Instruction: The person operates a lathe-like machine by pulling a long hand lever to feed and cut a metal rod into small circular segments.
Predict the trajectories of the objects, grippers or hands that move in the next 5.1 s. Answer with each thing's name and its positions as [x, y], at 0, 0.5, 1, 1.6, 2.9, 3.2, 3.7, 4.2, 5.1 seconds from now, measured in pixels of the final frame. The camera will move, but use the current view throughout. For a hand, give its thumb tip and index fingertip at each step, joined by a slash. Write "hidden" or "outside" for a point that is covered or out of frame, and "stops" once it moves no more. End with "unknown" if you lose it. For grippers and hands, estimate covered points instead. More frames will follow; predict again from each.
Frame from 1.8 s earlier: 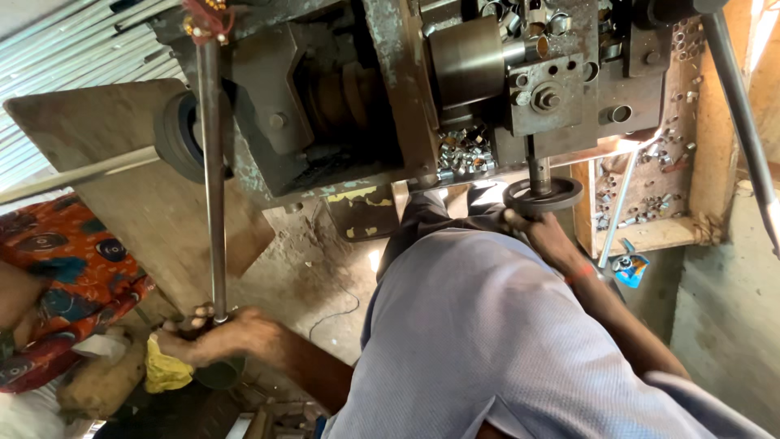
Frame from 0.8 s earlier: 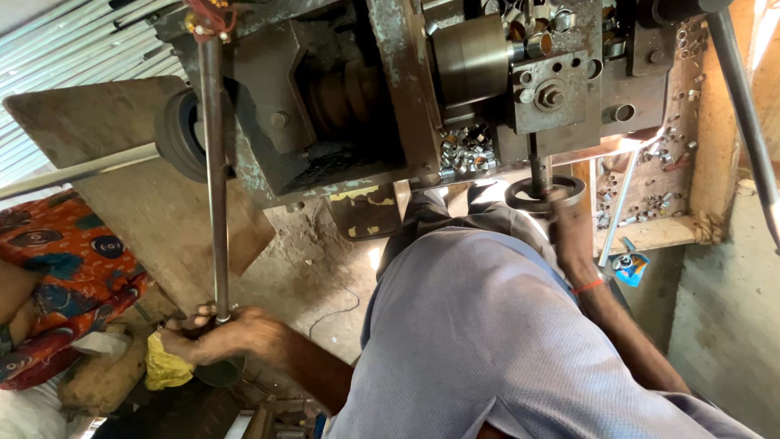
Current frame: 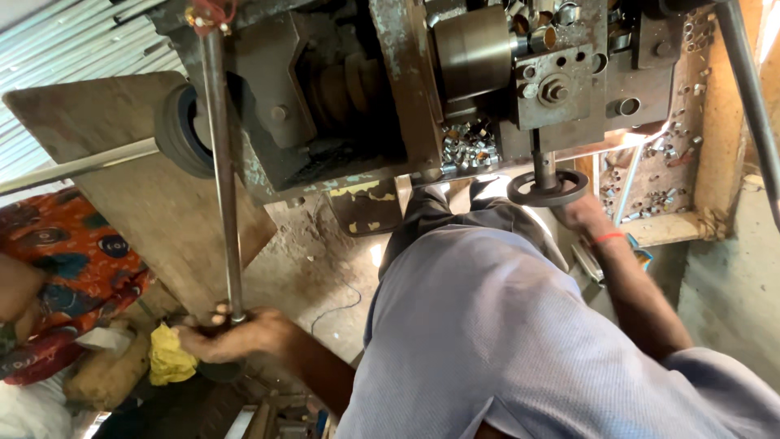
left hand: [179, 337]/[182, 323] [161, 333]/[175, 320] [163, 333]/[178, 319] [168, 328]/[178, 315] [158, 333]/[175, 319] [162, 336]/[178, 319] [162, 333]/[175, 318] [165, 335]/[172, 315] [158, 332]/[175, 319]
right hand: [537, 194]/[530, 189] [531, 196]/[526, 191] [615, 167]/[587, 201] [551, 195]/[548, 213] [522, 204]/[520, 205] [611, 178]/[570, 187] [620, 172]/[589, 208] [576, 196]/[563, 199] [542, 203]/[534, 193]

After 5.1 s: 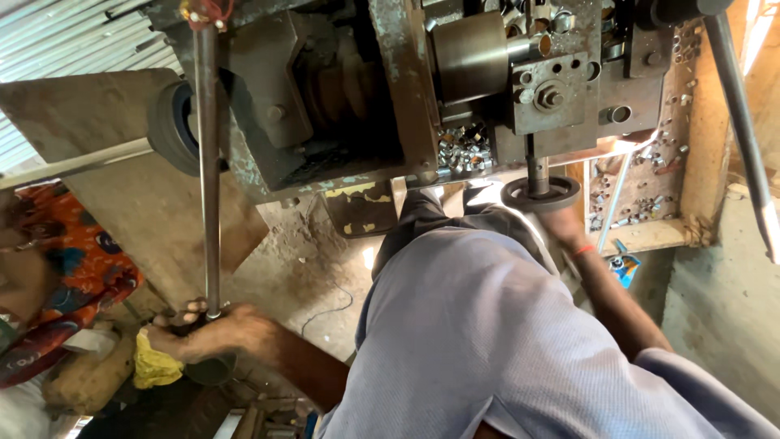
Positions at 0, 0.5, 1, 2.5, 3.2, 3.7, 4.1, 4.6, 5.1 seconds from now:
long steel hand lever: [210, 173] [210, 176] [214, 174] [216, 170] [215, 170] [216, 169] [225, 168] [246, 166] [267, 172]
left hand: [148, 333]/[166, 319] [149, 333]/[165, 321] [154, 332]/[167, 315] [158, 334]/[166, 316] [159, 334]/[164, 314] [166, 337]/[156, 315] [176, 331]/[187, 314] [277, 291]/[290, 281] [300, 276]/[318, 270]
right hand: [535, 209]/[527, 199] [601, 176]/[563, 198] [591, 185]/[569, 212] [531, 199]/[529, 202] [614, 176]/[575, 195] [566, 210]/[552, 212] [562, 204]/[546, 207] [580, 192]/[597, 190] [578, 73]/outside

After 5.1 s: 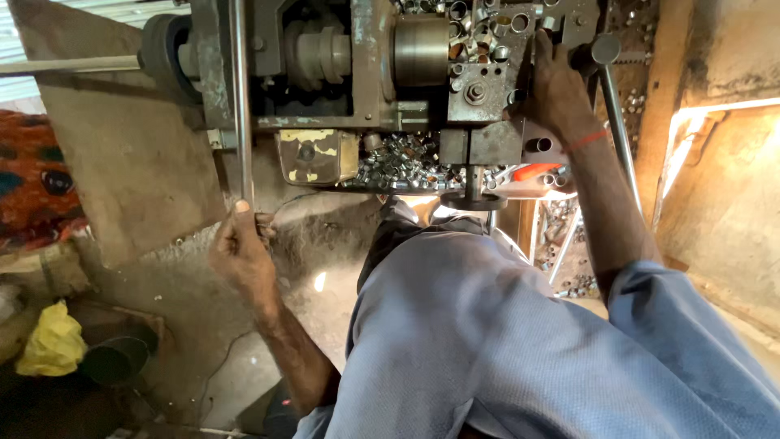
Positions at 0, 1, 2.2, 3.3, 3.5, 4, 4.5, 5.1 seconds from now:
long steel hand lever: [241, 104] [261, 114] [267, 125] [268, 125] [267, 117] [261, 108] [253, 106] [242, 92]
left hand: [243, 206]/[262, 212] [278, 213]/[280, 203] [286, 214]/[280, 207] [284, 216]/[287, 212] [287, 219]/[290, 215] [284, 217]/[284, 211] [278, 219]/[285, 217] [273, 212]/[282, 213]
right hand: [513, 114]/[540, 33] [490, 53]/[482, 15] [496, 36]/[489, 9] [480, 29]/[474, 10] [481, 44]/[480, 1] outside [502, 9]/outside [521, 67]/[522, 73]

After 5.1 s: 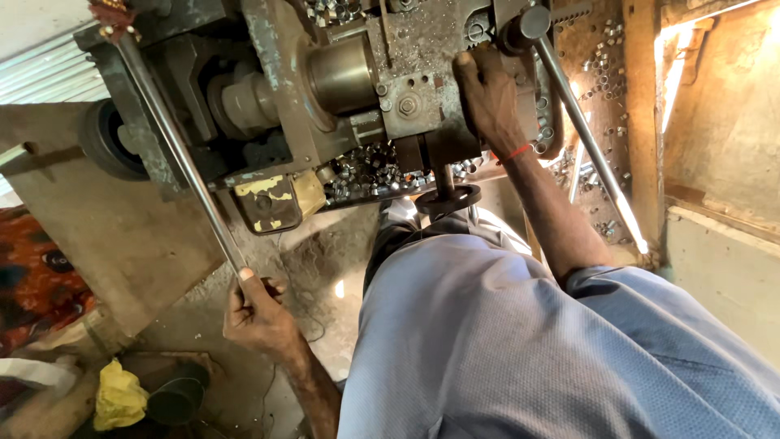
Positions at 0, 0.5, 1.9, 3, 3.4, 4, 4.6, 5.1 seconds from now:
long steel hand lever: [184, 165] [191, 164] [209, 189] [209, 188] [206, 190] [206, 190] [201, 191] [193, 188]
small cut metal ring: [497, 133] [497, 133] [497, 133] [497, 133] [497, 133] [504, 111] [503, 116] [497, 109]
left hand: [244, 271]/[257, 267] [246, 270]/[258, 267] [264, 271]/[255, 262] [264, 270]/[256, 261] [262, 271]/[255, 263] [264, 272]/[255, 264] [262, 269]/[253, 260] [257, 271]/[246, 264]
right hand: [464, 57]/[471, 59] [447, 37]/[475, 9] [463, 23]/[474, 12] [474, 18]/[491, 16] [475, 18]/[479, 43] [515, 102]/[509, 94] [505, 109]/[501, 98] [502, 102]/[496, 89]

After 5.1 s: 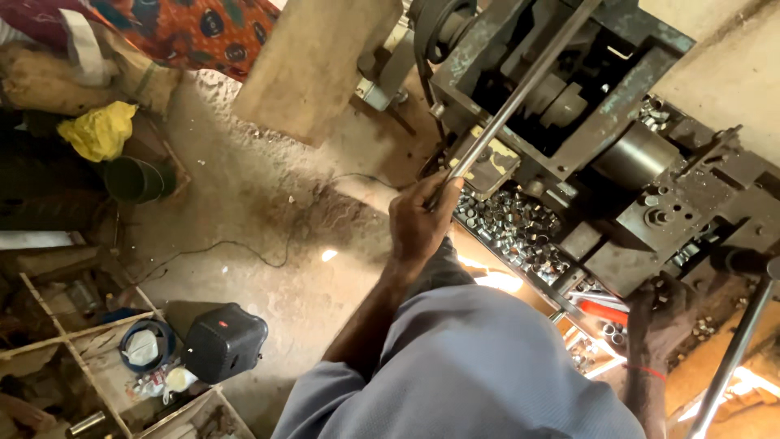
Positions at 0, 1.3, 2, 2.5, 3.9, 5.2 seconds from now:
short steel pipe: hidden hidden hidden hidden [680, 268] [688, 224]
left hand: [457, 182]/[452, 168] [449, 193]/[443, 194] [453, 195]/[448, 195] [455, 193]/[452, 185] [465, 186]/[459, 169] [460, 182]/[452, 167]
right hand: [653, 291]/[659, 280] [605, 368]/[611, 374] [574, 296]/[570, 301] [582, 290]/[580, 287] [680, 295]/[677, 287] [711, 244]/[702, 240]

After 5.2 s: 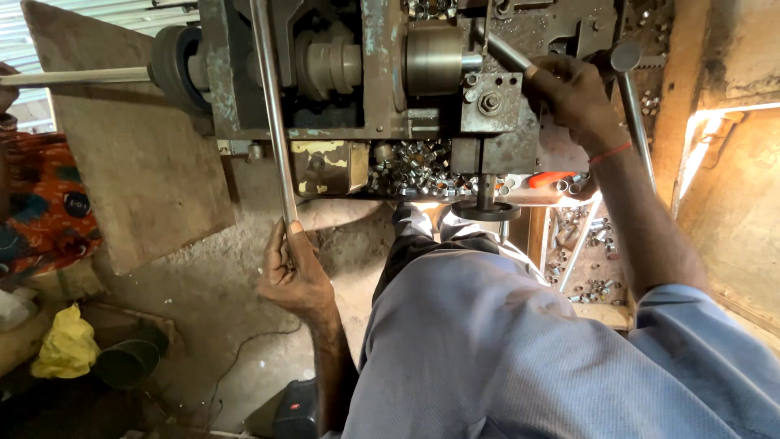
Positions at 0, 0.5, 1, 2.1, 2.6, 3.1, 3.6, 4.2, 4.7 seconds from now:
long steel hand lever: [273, 116] [271, 117] [273, 120] [276, 122] [247, 132] [225, 120] [219, 128] [204, 140] [201, 140]
short steel pipe: [514, 60] [513, 50] [505, 34] [560, 238] [565, 188] hidden hidden hidden hidden
left hand: [294, 227]/[282, 217] [294, 229]/[281, 219] [294, 228]/[281, 219] [288, 233]/[287, 224] [215, 242]/[232, 240] [129, 258]/[149, 237] [123, 266]/[131, 246] [102, 262]/[69, 265] [76, 256]/[115, 252]
right hand: [543, 60]/[538, 60] [543, 45]/[560, 37] [526, 48]/[560, 26] [549, 253]/[550, 250] [553, 181]/[550, 191] [518, 227]/[510, 221] [466, 223]/[474, 231] [453, 228]/[449, 228] [452, 230]/[455, 241]

